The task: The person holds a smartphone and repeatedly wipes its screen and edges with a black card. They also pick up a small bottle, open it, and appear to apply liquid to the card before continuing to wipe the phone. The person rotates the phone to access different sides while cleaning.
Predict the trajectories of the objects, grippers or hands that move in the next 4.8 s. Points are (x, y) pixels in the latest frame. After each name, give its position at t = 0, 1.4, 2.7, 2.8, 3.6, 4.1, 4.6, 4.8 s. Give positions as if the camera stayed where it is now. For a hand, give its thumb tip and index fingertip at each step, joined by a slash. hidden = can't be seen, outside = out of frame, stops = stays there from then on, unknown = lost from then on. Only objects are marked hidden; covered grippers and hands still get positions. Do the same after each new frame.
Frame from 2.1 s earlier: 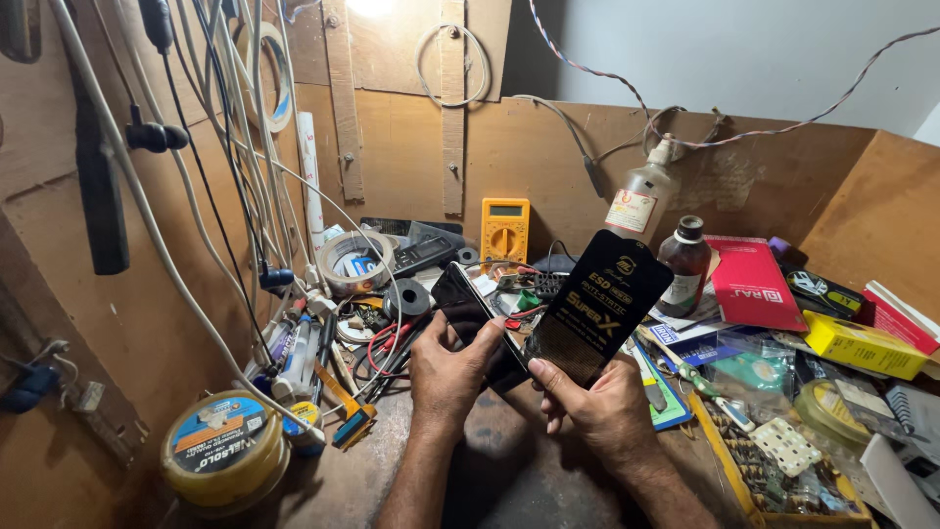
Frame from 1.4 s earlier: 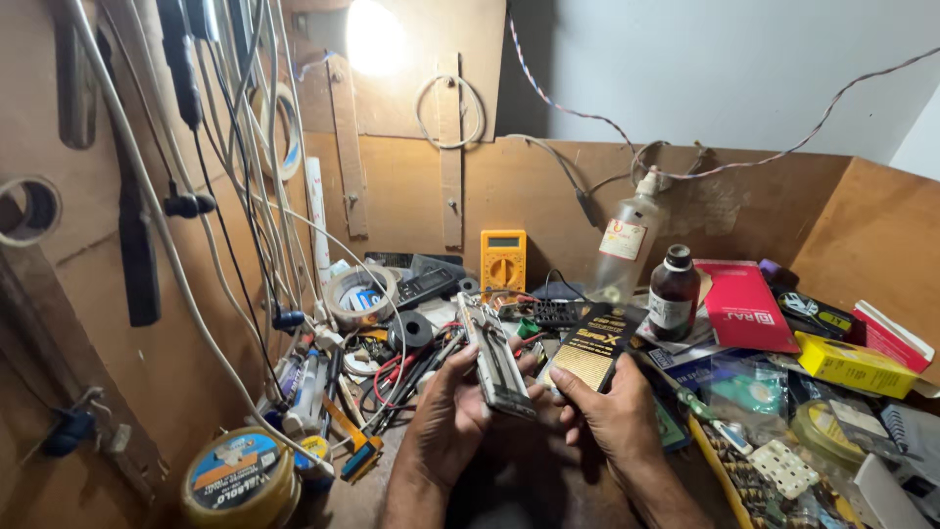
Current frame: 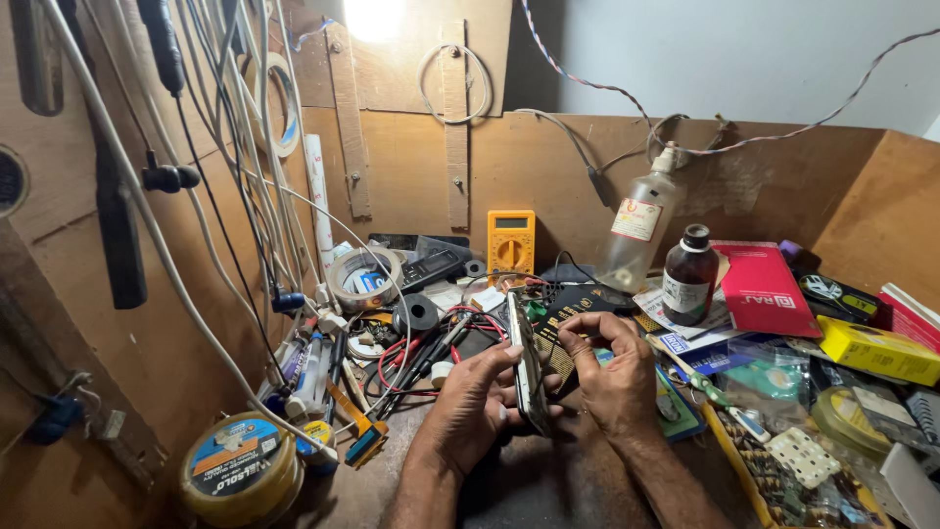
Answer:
black smartphone: (527, 364) (490, 336) (491, 334) (491, 335) (487, 339) (491, 337) (506, 337) (501, 336)
black card with gold lettering: (573, 326) (573, 326) (573, 326) (573, 326) (562, 336) (581, 298) (605, 253) (605, 264)
left hand: (511, 350)/(535, 355) (498, 334)/(490, 316) (501, 335)/(475, 308) (499, 336)/(470, 306) (497, 339)/(451, 307) (503, 339)/(450, 309) (530, 350)/(466, 301) (529, 350)/(463, 300)
right hand: (563, 333)/(567, 330) (536, 383)/(537, 348) (540, 381)/(542, 348) (539, 381)/(543, 348) (558, 357)/(589, 383) (572, 343)/(576, 348) (579, 314)/(579, 306) (565, 308)/(563, 306)

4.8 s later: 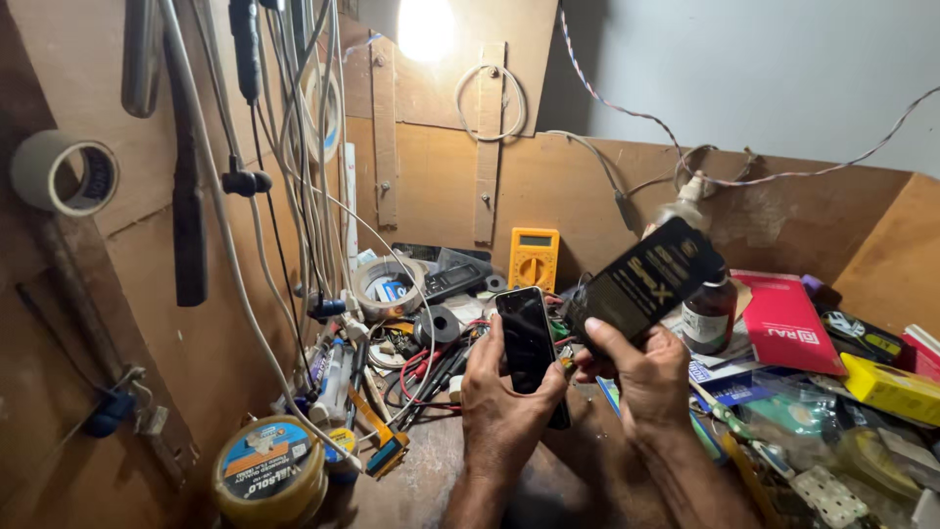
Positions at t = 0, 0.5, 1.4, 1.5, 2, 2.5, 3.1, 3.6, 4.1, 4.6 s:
black smartphone: (530, 353) (527, 355) (484, 332) (495, 331) (532, 352) (568, 387) (523, 345) (499, 343) (486, 340) (477, 357)
black card with gold lettering: (643, 288) (656, 310) (525, 481) stops
small brown bottle: (708, 312) (710, 366) (713, 475) (707, 465) (746, 416) (683, 348) (643, 347) (569, 350) (591, 376) (591, 376)
left hand: (559, 368)/(494, 314) (555, 368)/(492, 312) (517, 349)/(433, 302) (529, 351)/(448, 298) (559, 365)/(497, 307) (582, 387)/(535, 352) (531, 343)/(496, 318) (515, 347)/(455, 317) (509, 345)/(436, 315) (494, 357)/(430, 331)
right hand: (596, 328)/(593, 326) (599, 346)/(602, 348) (691, 460)/(685, 399) (704, 487)/(688, 410) (721, 457)/(716, 380) (683, 379)/(662, 308) (628, 358)/(646, 325) (558, 354)/(586, 333) (516, 488)/(561, 446) (488, 511)/(568, 456)

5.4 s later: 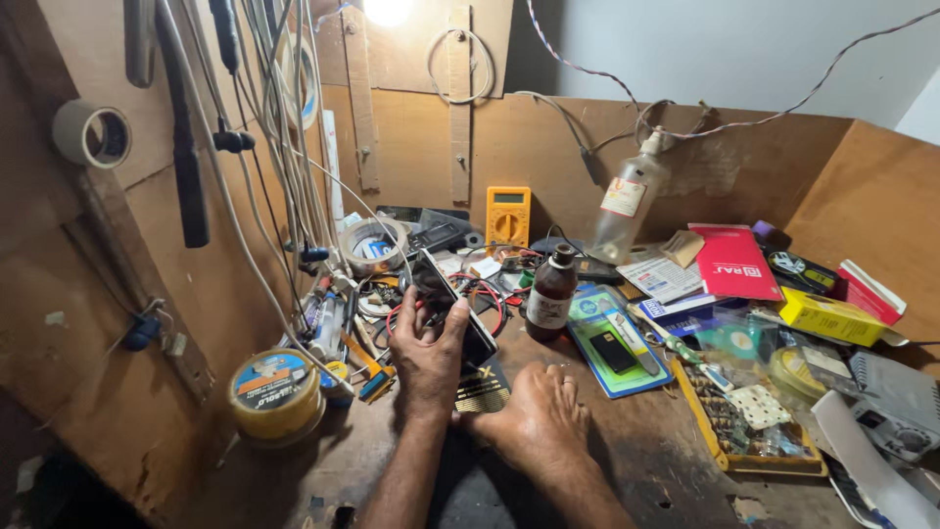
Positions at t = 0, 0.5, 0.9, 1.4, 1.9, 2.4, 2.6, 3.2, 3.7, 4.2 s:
black card with gold lettering: (482, 388) (505, 383) (576, 311) (579, 304) (566, 316) (547, 322) (531, 323) (522, 325) (518, 327) (513, 331)
right hand: (455, 427)/(528, 386) (503, 400)/(522, 371) (550, 351)/(556, 346) (525, 349)/(518, 350) (518, 357)/(519, 348) (509, 361)/(510, 351) (507, 359)/(507, 358) (500, 360)/(502, 363) (498, 362)/(503, 367) (495, 362)/(501, 375)

